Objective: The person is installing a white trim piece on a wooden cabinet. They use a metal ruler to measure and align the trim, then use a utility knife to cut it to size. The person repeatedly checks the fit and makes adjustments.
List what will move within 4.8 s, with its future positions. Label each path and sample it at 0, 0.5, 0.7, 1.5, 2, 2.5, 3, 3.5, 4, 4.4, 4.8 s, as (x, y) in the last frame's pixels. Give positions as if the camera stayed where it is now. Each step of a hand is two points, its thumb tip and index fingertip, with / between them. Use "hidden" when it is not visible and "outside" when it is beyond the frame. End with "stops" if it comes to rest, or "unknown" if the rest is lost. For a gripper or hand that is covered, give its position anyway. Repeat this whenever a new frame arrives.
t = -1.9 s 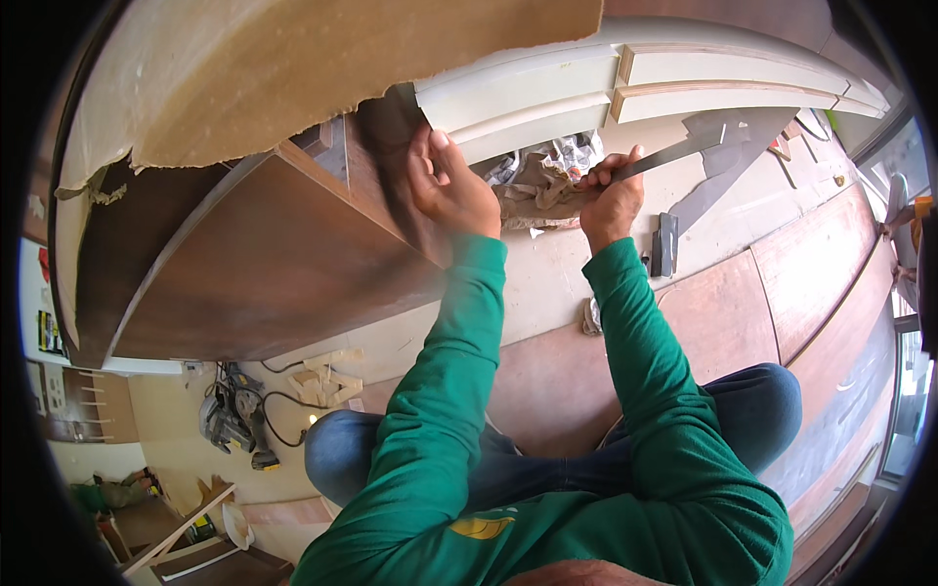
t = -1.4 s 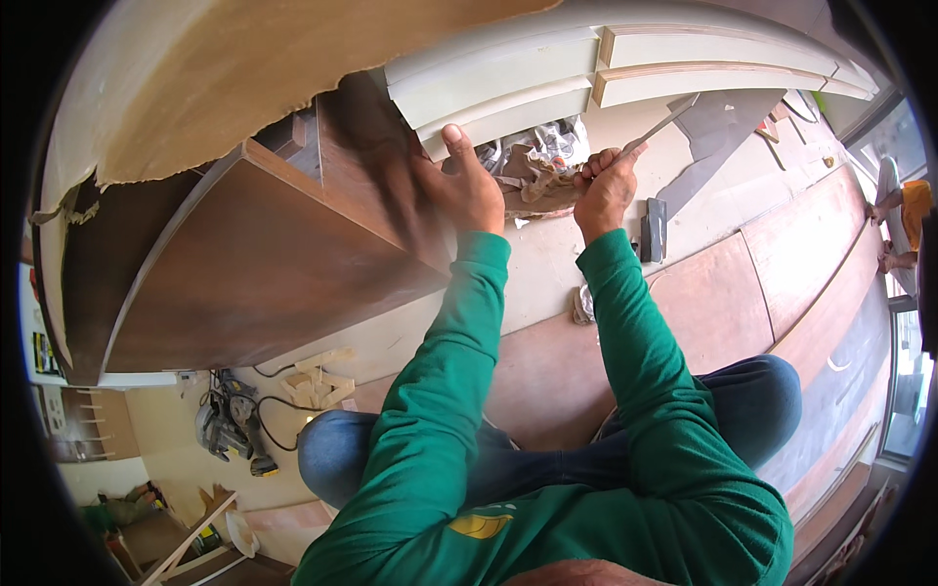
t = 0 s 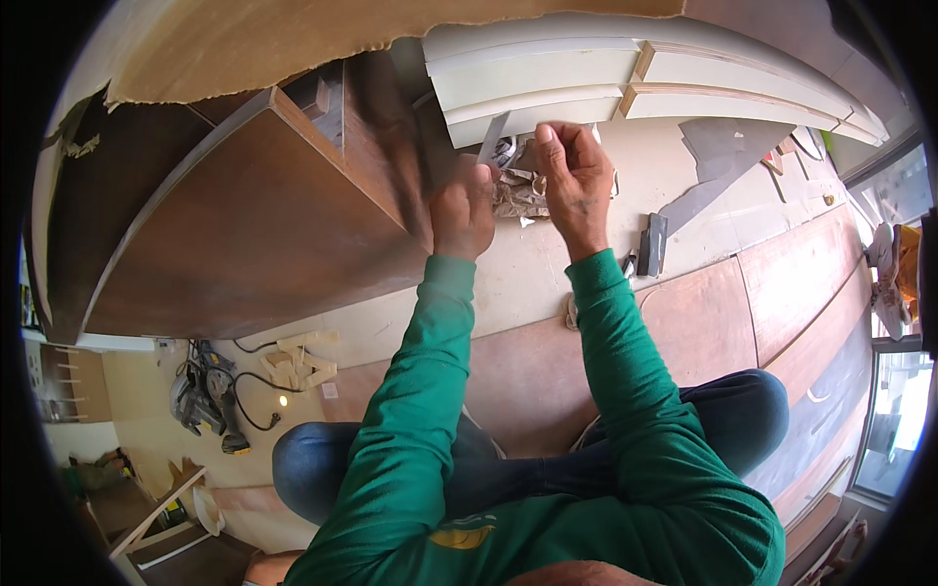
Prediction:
metal ruler: (488, 149) (475, 139) (475, 138) (473, 132) (486, 126) (478, 125) (474, 123) (482, 128) stops
left hand: (482, 165)/(489, 178) (476, 156)/(474, 165) (475, 151)/(472, 167) (479, 145)/(465, 160) (497, 132)/(466, 131) (499, 119)/(451, 112) (475, 142)/(436, 111) (488, 137)/(436, 119) (490, 136)/(463, 126) (488, 145)/(455, 128) (483, 139)/(436, 118)
right hand: (538, 133)/(535, 136) (516, 144)/(513, 155) (517, 145)/(520, 153) (513, 129)/(527, 122) (501, 104)/(501, 23) (503, 102)/(485, 44) (496, 99)/(478, 41) (499, 98)/(462, 30) (510, 101)/(488, 48) (525, 111)/(502, 85) (525, 111)/(498, 97)

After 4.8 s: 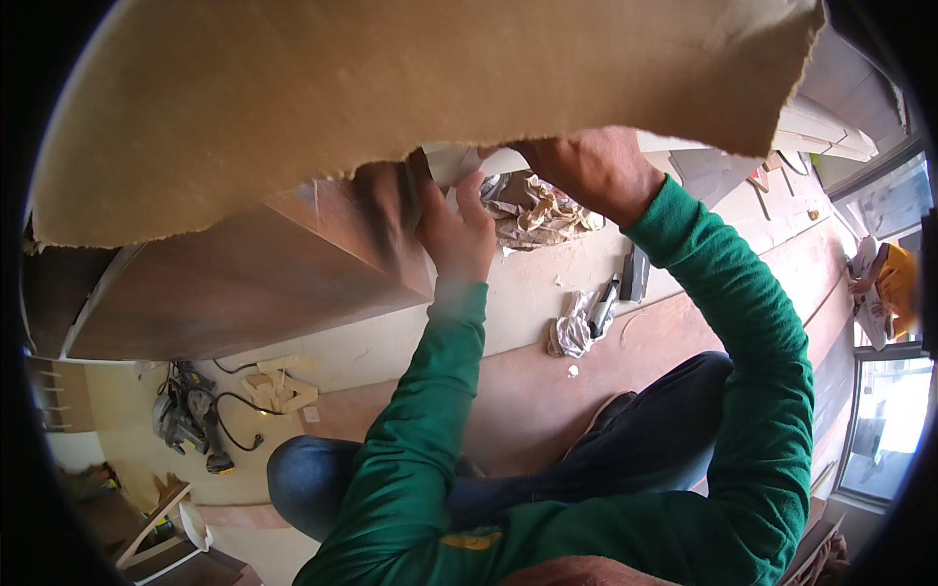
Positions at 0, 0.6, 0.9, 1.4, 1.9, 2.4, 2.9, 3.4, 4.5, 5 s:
metal ruler: (466, 167) hidden hidden hidden (474, 162) (466, 166) (484, 153) (483, 147) (485, 149) (457, 165)
left hand: (466, 171)/(416, 147) (483, 172)/(450, 156) (472, 167)/(433, 152) (476, 168)/(421, 149) (468, 176)/(435, 150) (471, 168)/(432, 147) (472, 168)/(449, 155) (489, 148)/(441, 129) (473, 167)/(449, 145) (466, 162)/(427, 142)
right hand: (514, 147)/(485, 132) (509, 152)/(480, 121) (511, 167)/(479, 141) (506, 157)/(477, 144) (511, 136)/(481, 122) (513, 143)/(485, 136) (536, 146)/(522, 145) (512, 120)/(517, 59) (528, 132)/(512, 69) (516, 129)/(505, 64)

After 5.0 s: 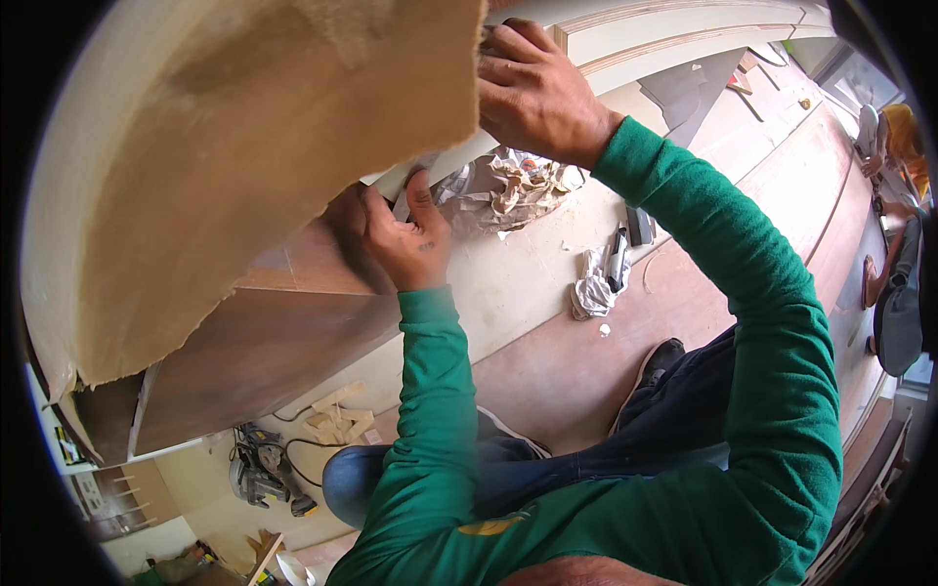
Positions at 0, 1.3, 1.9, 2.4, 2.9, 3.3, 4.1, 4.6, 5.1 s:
metal ruler: (415, 179) (426, 160) (424, 161) (443, 136) (428, 153) (437, 132) (445, 135) (433, 144) (430, 148)
left hand: (425, 172)/(386, 163) (427, 179)/(402, 179) (418, 177)/(405, 185) (434, 156)/(402, 153) (429, 173)/(398, 173) (428, 160)/(392, 159) (439, 162)/(410, 160) (437, 162)/(397, 153) (430, 168)/(382, 161)
right hand: (455, 126)/(415, 73) (463, 130)/(446, 114) (469, 130)/(461, 124) (487, 101)/(470, 95) (478, 113)/(520, 89) (453, 96)/(501, 72) (459, 87)/(503, 77) (440, 100)/(508, 98) (439, 99)/(515, 99)

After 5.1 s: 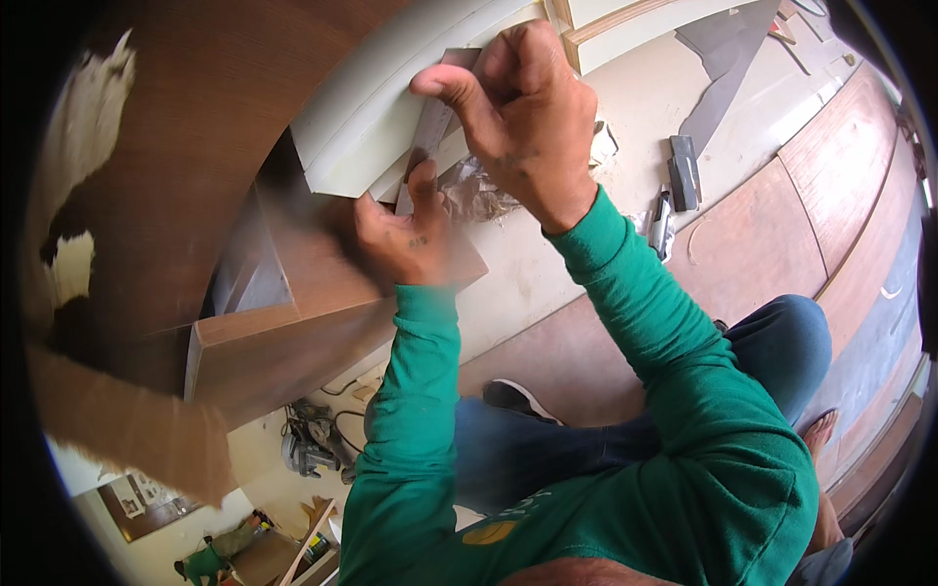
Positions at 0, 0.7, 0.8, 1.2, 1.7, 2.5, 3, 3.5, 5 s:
metal ruler: (429, 132) (437, 122) (436, 123) (435, 121) (435, 125) (439, 143) (442, 153) (447, 125) (446, 134)
left hand: (429, 156)/(382, 151) (436, 148)/(396, 138) (435, 149)/(395, 142) (428, 154)/(409, 147) (441, 152)/(412, 147) (447, 153)/(414, 147) (450, 145)/(410, 137) (457, 137)/(423, 127) (454, 142)/(430, 135)
right hand: (411, 89)/(504, 73) (444, 81)/(474, 37) (444, 76)/(466, 42) (449, 70)/(460, 39) (438, 73)/(444, 44) (486, 78)/(462, 47) (499, 78)/(475, 80) (465, 84)/(431, 89) (482, 106)/(451, 98)

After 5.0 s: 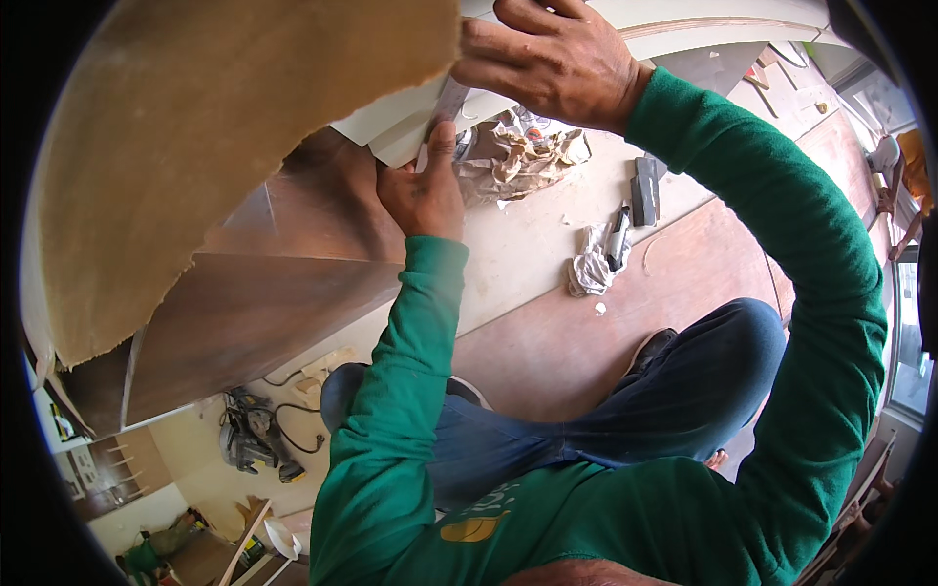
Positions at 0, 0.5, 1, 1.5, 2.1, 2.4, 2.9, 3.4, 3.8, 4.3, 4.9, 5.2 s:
metal ruler: (444, 111) (454, 100) (443, 109) (441, 111) (456, 85) (443, 83) (432, 83) (413, 91) (406, 89) (401, 92) (562, 212) (560, 211)
left hand: (447, 123)/(423, 115) (452, 118)/(413, 105) (449, 118)/(414, 113) (444, 119)/(403, 109) (450, 115)/(426, 119) (443, 109)/(422, 111) (420, 118)/(408, 119) (401, 128)/(392, 125) (395, 130)/(383, 129) (409, 160)/(402, 170) (540, 232)/(519, 243) (513, 239)/(497, 227)
right hand: (487, 88)/(463, 75) (494, 72)/(473, 66) (485, 87)/(458, 75) (481, 89)/(459, 76) (477, 134)/(472, 118) (468, 78)/(497, 92) (441, 54)/(485, 72) (424, 67)/(472, 78) (429, 71)/(468, 83) (447, 87)/(474, 92) (488, 430)/(487, 396) (522, 268)/(542, 256)

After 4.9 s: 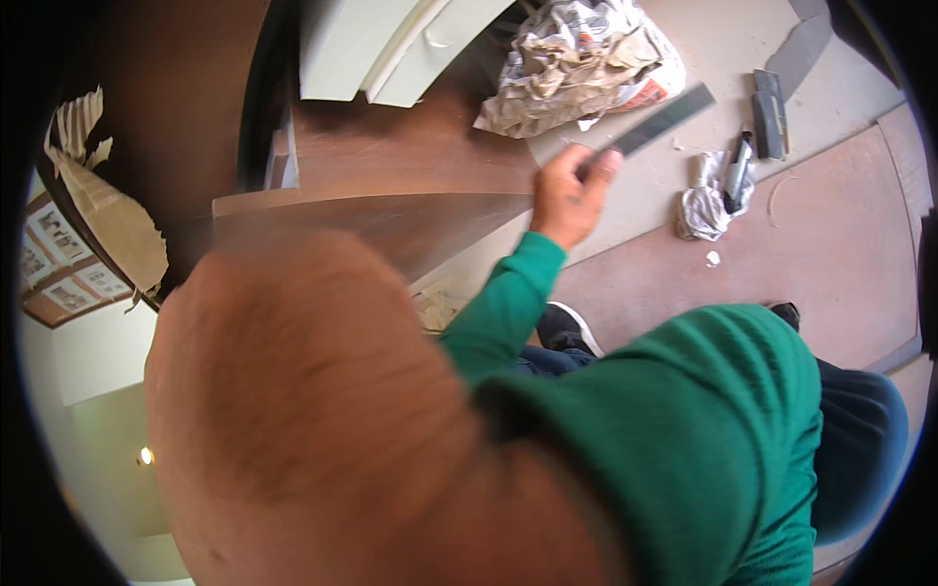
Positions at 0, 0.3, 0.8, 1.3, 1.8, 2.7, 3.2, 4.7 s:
metal ruler: (645, 132) (644, 129) (644, 125) outside hidden (783, 6) (706, 169) (683, 218)
black and silver utility knife: (737, 170) (737, 170) hidden hidden hidden hidden hidden (761, 28)
left hand: (614, 155)/(599, 169) (607, 166)/(593, 152) (619, 165)/(601, 171) (535, 89)/(517, 83) outside outside outside outside
right hand: (422, 374)/(427, 338) (428, 201)/(478, 183) unknown

